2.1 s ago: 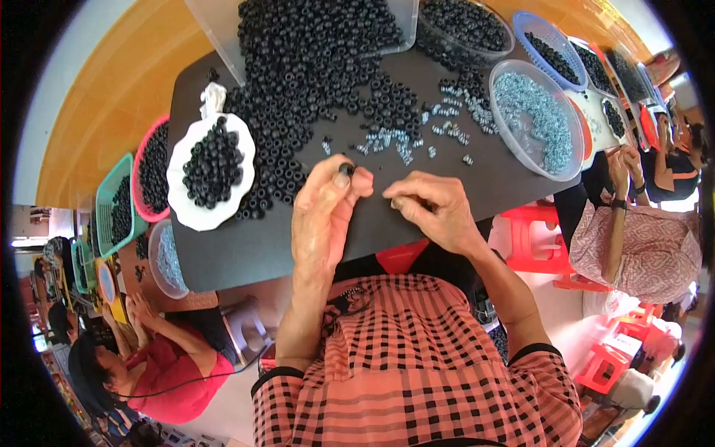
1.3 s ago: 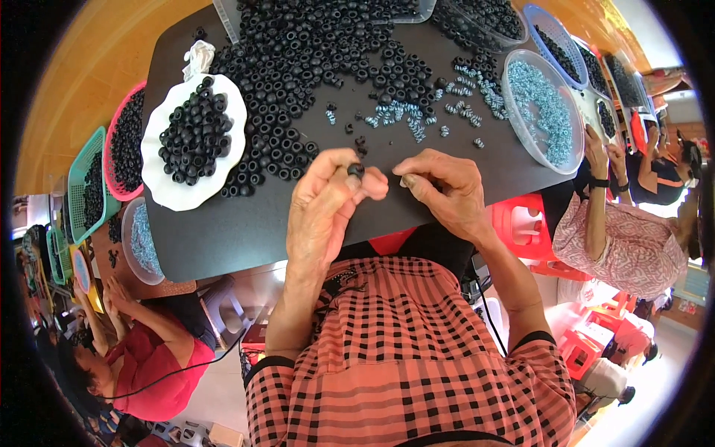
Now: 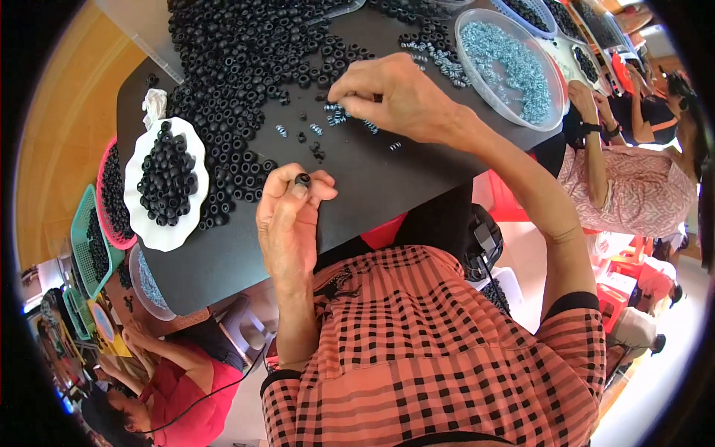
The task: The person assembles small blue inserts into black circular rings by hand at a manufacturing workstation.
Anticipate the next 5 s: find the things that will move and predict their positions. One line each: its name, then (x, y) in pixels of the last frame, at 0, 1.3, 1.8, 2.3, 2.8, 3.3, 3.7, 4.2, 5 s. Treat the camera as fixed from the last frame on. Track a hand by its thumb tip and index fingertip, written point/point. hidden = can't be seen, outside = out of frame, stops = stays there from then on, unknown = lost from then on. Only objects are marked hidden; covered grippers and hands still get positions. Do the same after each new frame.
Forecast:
black ring bead: (303, 180) (315, 176) (311, 178) (316, 179) (309, 176) (318, 176) (317, 178) (313, 177) (328, 175)
small blue spring insert: (333, 107) (315, 168) (314, 170) (312, 173) (310, 175) hidden hidden hidden hidden
small black plug: hidden hidden hidden hidden hidden hidden hidden (335, 147) (333, 174)
left hand: (299, 188)/(305, 172) (310, 182)/(317, 166) (309, 182)/(315, 166) (313, 184)/(319, 169) (311, 178)/(315, 165) (316, 183)/(322, 170) (314, 183)/(321, 170) (311, 184)/(315, 169) (323, 179)/(329, 166)
right hand: (348, 102)/(337, 98) (326, 169)/(316, 165) (330, 173)/(317, 166) (328, 169)/(319, 164) (322, 168)/(319, 164) (324, 161)/(323, 161) (308, 117)/(300, 109) (342, 142)/(330, 136) (348, 174)/(336, 165)

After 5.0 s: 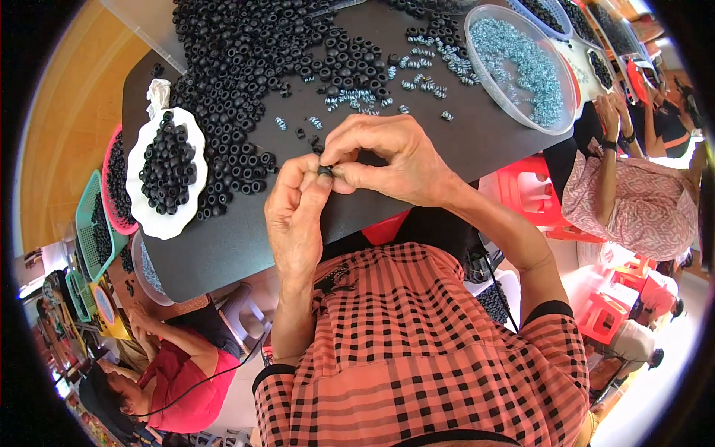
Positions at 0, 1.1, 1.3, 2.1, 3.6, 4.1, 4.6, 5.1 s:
black ring bead: (324, 171) (332, 166) (331, 166) (338, 161) (346, 161) (346, 164) (389, 101) hidden
left hand: (320, 175)/(327, 161) (326, 172)/(333, 161) (326, 170)/(333, 160) (332, 168)/(337, 154) (328, 169)/(343, 148) (326, 168)/(353, 157) (316, 171)/(355, 176) (335, 173)/(369, 180)
right hand: (344, 171)/(332, 161) (350, 166)/(341, 160) (352, 164)/(342, 159) (355, 160)/(342, 152) (352, 168)/(341, 146) (350, 172)/(339, 147) (392, 107)/(391, 89) (363, 19)/(354, 10)

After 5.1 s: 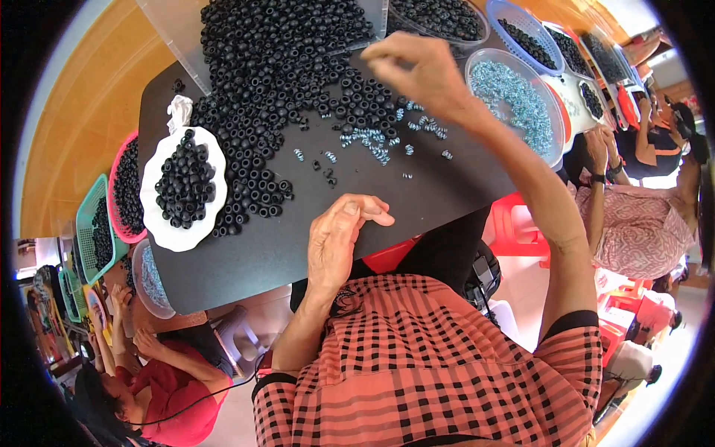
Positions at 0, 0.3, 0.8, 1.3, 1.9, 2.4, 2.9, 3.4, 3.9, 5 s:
black ring bead: hidden hidden (332, 163) (352, 188) (348, 196) (354, 201) (353, 201) (352, 203) (354, 203) (348, 199)
left hand: (349, 203)/(378, 211) (355, 204)/(382, 211) (334, 197)/(331, 176) (347, 196)/(344, 176) (334, 198)/(349, 185) (342, 203)/(356, 190) (338, 203)/(352, 195) (336, 203)/(355, 192) (341, 208)/(354, 188) (343, 203)/(350, 192)
right hand: (380, 62)/(372, 53) (328, 121)/(324, 107) (337, 163)/(332, 155) (367, 192)/(363, 183) (363, 205)/(351, 185) (363, 209)/(355, 189) (364, 210)/(354, 191) (363, 209)/(351, 190) (364, 209)/(353, 189) (340, 121)/(329, 117)

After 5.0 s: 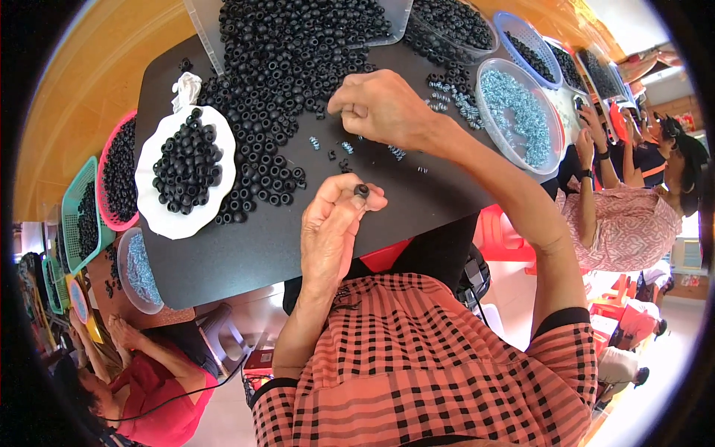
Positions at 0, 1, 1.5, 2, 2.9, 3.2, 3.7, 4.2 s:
small blue spring insert: hidden (329, 125) (341, 146) (355, 173) hidden hidden hidden hidden
right hand: (352, 114)/(341, 110) (344, 116)/(331, 111) (333, 125)/(327, 120) (368, 172)/(356, 168) (367, 189)/(366, 182) (364, 171)/(364, 165) (354, 117)/(344, 116) (353, 127)/(344, 121)

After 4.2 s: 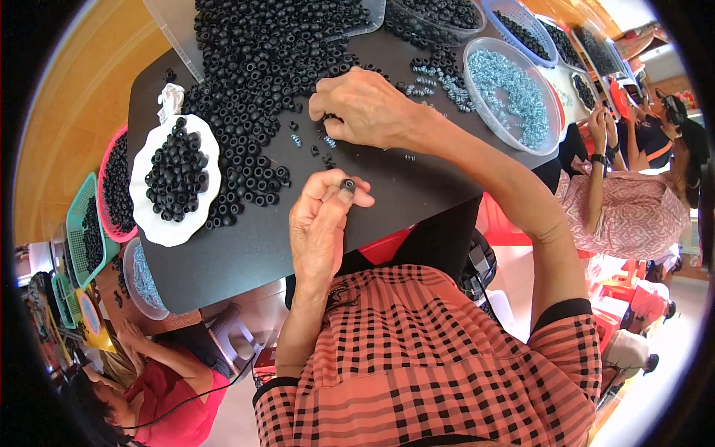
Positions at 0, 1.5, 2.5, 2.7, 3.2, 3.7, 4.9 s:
left hand: (344, 191)/(351, 178) (337, 188)/(340, 172) (325, 186)/(342, 177) (325, 186)/(346, 181) (318, 187)/(340, 178) stops
right hand: (335, 121)/(326, 116) (357, 184)/(345, 173) (341, 192)/(334, 171) (343, 192)/(335, 172) (338, 193)/(332, 170) (339, 191)/(338, 172) (337, 201)/(330, 175)

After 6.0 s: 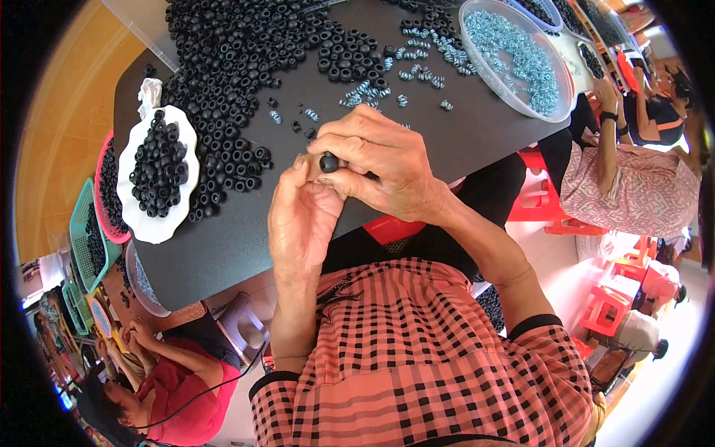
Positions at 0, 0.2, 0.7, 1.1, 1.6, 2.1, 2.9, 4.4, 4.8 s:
black ring bead: (328, 163) (331, 159) (336, 151) hidden hidden hidden hidden hidden hidden
black ring bead: hidden hidden hidden (338, 132) (338, 132) (341, 134) (344, 137) (347, 162) (346, 163)
left hand: (293, 161)/(318, 150) (296, 161)/(321, 153) (287, 163)/(316, 159) (314, 171)/(343, 175) (371, 189)/(381, 188) (371, 190)/(383, 186) (340, 171)/(359, 163) (346, 169)/(343, 149) (347, 171)/(348, 154)
right hand: (327, 176)/(316, 147) (325, 172)/(318, 144) (335, 163)/(336, 143) outside (344, 93)/(327, 84) (325, 140)/(315, 131) (359, 147)/(345, 128) (361, 173)/(347, 150) (365, 170)/(359, 157)

